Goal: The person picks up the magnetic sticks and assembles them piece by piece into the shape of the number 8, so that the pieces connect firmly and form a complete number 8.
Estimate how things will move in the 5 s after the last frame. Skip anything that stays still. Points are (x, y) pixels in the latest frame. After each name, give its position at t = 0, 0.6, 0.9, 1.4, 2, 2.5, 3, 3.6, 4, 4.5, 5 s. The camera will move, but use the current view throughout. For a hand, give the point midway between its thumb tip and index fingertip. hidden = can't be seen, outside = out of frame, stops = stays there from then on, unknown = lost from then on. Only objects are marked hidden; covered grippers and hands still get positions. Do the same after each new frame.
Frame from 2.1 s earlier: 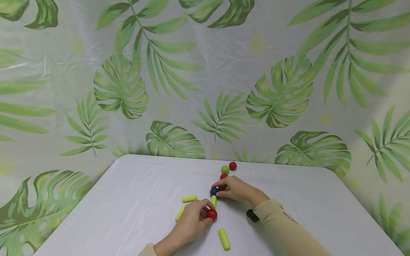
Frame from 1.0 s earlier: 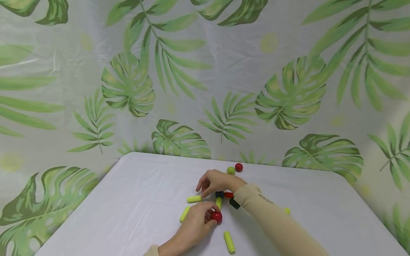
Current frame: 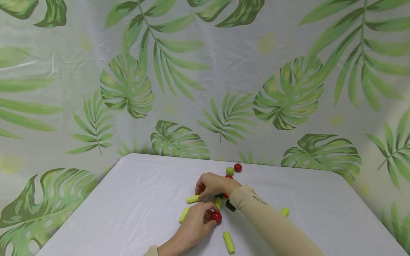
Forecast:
yellow-green magnetic stick: (193, 199) (203, 188) (211, 185) (226, 185) (236, 194) (236, 207) (231, 216) (230, 219) (230, 219) (230, 217) (229, 215)
right hand: (202, 197) (211, 187) (220, 185) (234, 185) (245, 195) (244, 207) (239, 215) (238, 218) (238, 217) (238, 216) (239, 206)

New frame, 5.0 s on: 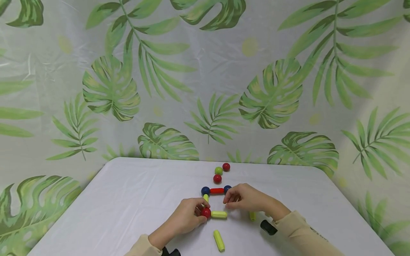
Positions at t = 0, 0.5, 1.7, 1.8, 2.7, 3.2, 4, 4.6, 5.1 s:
right hand: (228, 205) (230, 188) (225, 171) (224, 167) (218, 168) (219, 172) (220, 170) (224, 166) (227, 172)

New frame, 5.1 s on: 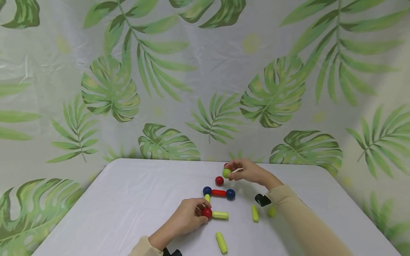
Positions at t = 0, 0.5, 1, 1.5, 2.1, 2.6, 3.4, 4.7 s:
green magnetic ball: (227, 173) (234, 188) (237, 204) (235, 213) (234, 215) stops
left hand: (213, 213) (213, 213) (213, 213) (213, 213) (214, 213) (213, 213) (211, 194) (212, 194)
right hand: (229, 172) (235, 186) (239, 204) (238, 212) (236, 214) (236, 214) (252, 202) (254, 210)

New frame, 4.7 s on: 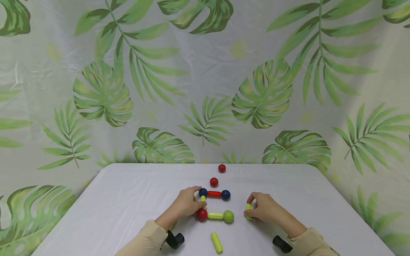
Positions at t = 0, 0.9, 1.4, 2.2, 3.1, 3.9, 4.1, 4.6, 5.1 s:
yellow-green magnetic stick: (249, 212) (238, 202) (233, 203) (229, 203) (227, 203) (228, 202) (228, 201) (227, 202) hidden
left hand: (207, 195) (207, 195) (207, 195) (207, 196) (207, 195) (208, 195) (208, 194) (202, 194) (187, 202)
right hand: (248, 209) (239, 198) (235, 199) (231, 203) (230, 202) (231, 202) (231, 201) (231, 198) (223, 202)

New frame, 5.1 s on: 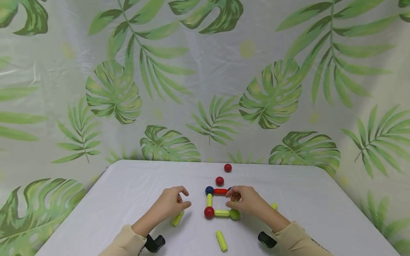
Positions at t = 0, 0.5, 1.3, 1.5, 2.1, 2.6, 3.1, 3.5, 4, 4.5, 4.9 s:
yellow-green magnetic stick: (177, 218) (177, 218) (179, 218) (178, 218) (178, 219) (181, 220) (188, 224) (196, 227) (200, 224) stops
left hand: (193, 200) (184, 212) (186, 215) (185, 215) (184, 215) (186, 216) (193, 220) (201, 222) (204, 221) stops
right hand: (229, 201) (218, 206) (213, 210) (212, 210) (209, 209) stops

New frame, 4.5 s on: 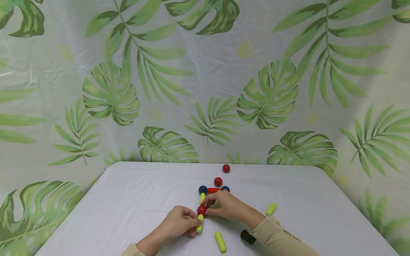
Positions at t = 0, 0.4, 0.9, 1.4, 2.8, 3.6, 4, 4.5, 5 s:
red magnetic ball: (218, 182) (218, 182) (218, 182) (218, 182) (218, 182) (216, 182) (216, 182) (215, 187) (213, 198)
left hand: (204, 220) (205, 220) (204, 218) (201, 208) (208, 208) (208, 209) (207, 209) (207, 206) (207, 205)
right hand: (206, 209) (205, 209) (205, 209) (206, 206) (221, 180) (219, 182) (219, 182) (218, 187) (217, 199)

